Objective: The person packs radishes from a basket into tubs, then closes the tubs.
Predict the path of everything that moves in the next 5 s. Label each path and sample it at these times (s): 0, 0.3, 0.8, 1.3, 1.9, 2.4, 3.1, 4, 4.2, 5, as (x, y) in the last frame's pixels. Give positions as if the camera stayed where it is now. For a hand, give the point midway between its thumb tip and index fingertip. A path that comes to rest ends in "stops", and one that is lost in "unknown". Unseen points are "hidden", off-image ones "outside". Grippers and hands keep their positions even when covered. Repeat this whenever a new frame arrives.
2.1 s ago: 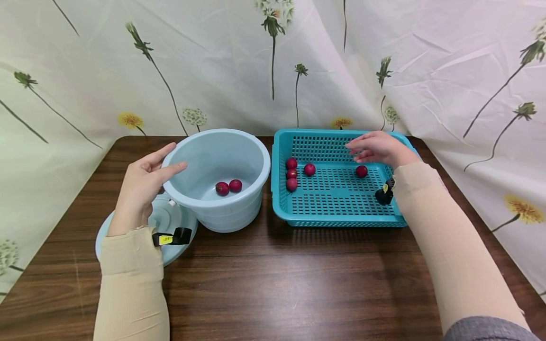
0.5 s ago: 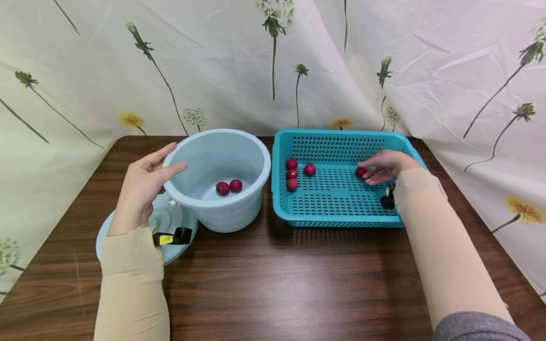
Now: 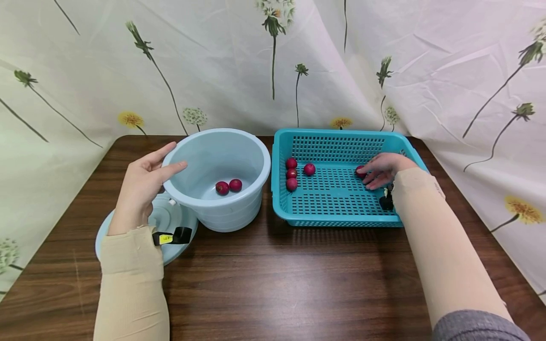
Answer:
red radish: (361, 171) (360, 171) (360, 171) (359, 172) (352, 163) (343, 159) (323, 157) (303, 151) (297, 150) (276, 145)
right hand: (348, 170) (347, 171) (347, 172) (346, 173) (339, 165) (331, 160) (311, 157) (291, 151) (285, 149) (264, 146)

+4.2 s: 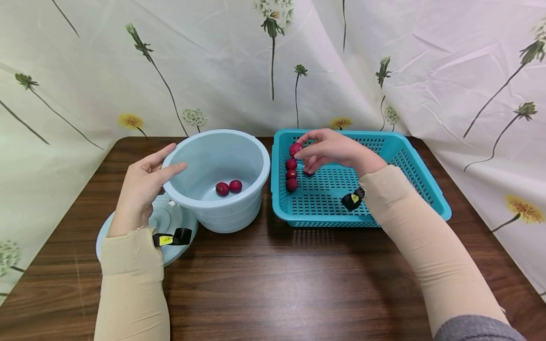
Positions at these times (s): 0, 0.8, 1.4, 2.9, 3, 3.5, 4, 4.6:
red radish: (297, 151) (275, 147) (258, 149) (227, 149) (227, 149) (231, 153) stops
right hand: (285, 150) (264, 147) (247, 148) (217, 150) (217, 150) (219, 152) stops

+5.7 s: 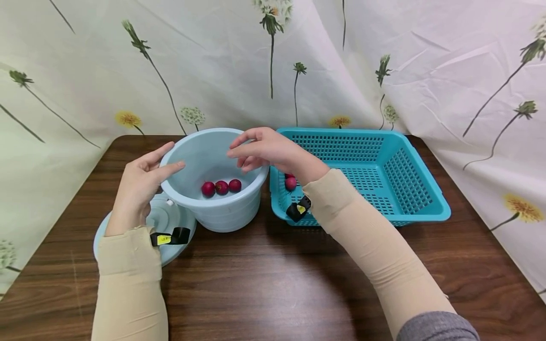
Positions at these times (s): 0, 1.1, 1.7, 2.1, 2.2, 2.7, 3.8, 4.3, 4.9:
red radish: hidden (308, 169) (308, 169) (308, 169) (308, 169) (308, 169) (305, 165) (300, 158) (293, 147)
right hand: (219, 151) (273, 141) (283, 154) (289, 158) (289, 159) (292, 163) (291, 168) (286, 161) (279, 149)

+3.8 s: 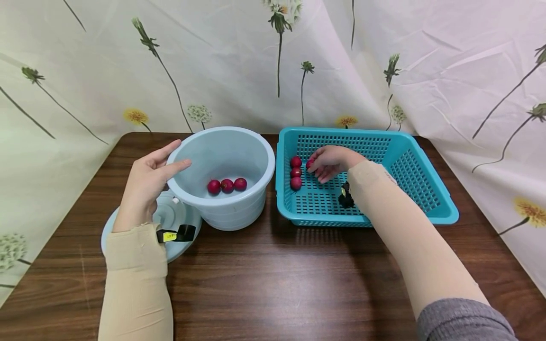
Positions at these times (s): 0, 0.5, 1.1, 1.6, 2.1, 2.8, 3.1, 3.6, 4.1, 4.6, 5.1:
red radish: (311, 165) (306, 158) (299, 147) (290, 143) (276, 145) (253, 150) (245, 150) (237, 149) (239, 151) (239, 153) (231, 177)
right hand: (297, 168) (292, 160) (285, 148) (277, 145) (261, 148) (241, 152) (232, 152) (224, 150) (226, 151) stops

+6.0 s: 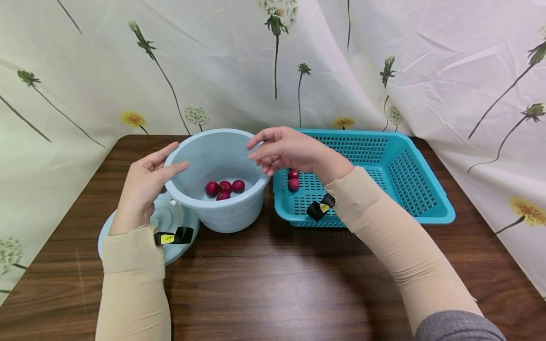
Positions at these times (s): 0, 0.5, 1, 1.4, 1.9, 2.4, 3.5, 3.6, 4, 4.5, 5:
red radish: (293, 185) (293, 185) (293, 185) (293, 185) (293, 185) (293, 185) (293, 185) (293, 185) (294, 186) (294, 179) (292, 164)
right hand: (239, 152) (254, 148) (267, 146) (272, 150) (273, 158) (277, 168) (280, 180) (280, 180) (280, 183) (281, 179) (279, 162)

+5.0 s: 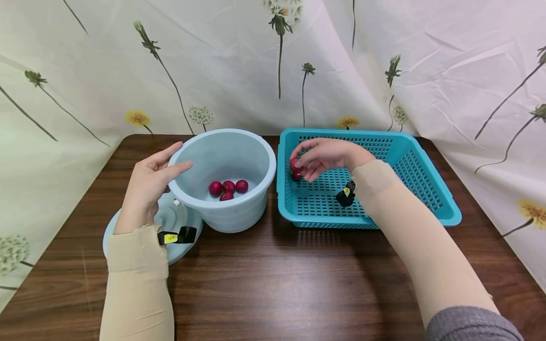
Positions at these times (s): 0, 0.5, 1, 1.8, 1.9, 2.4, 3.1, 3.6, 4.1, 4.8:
red radish: (296, 165) (292, 159) (289, 149) (271, 142) (267, 142) (252, 151) (242, 162) hidden hidden hidden
right hand: (282, 162) (279, 156) (276, 145) (260, 137) (256, 138) (240, 146) (229, 159) (229, 158) (233, 156) (267, 142)

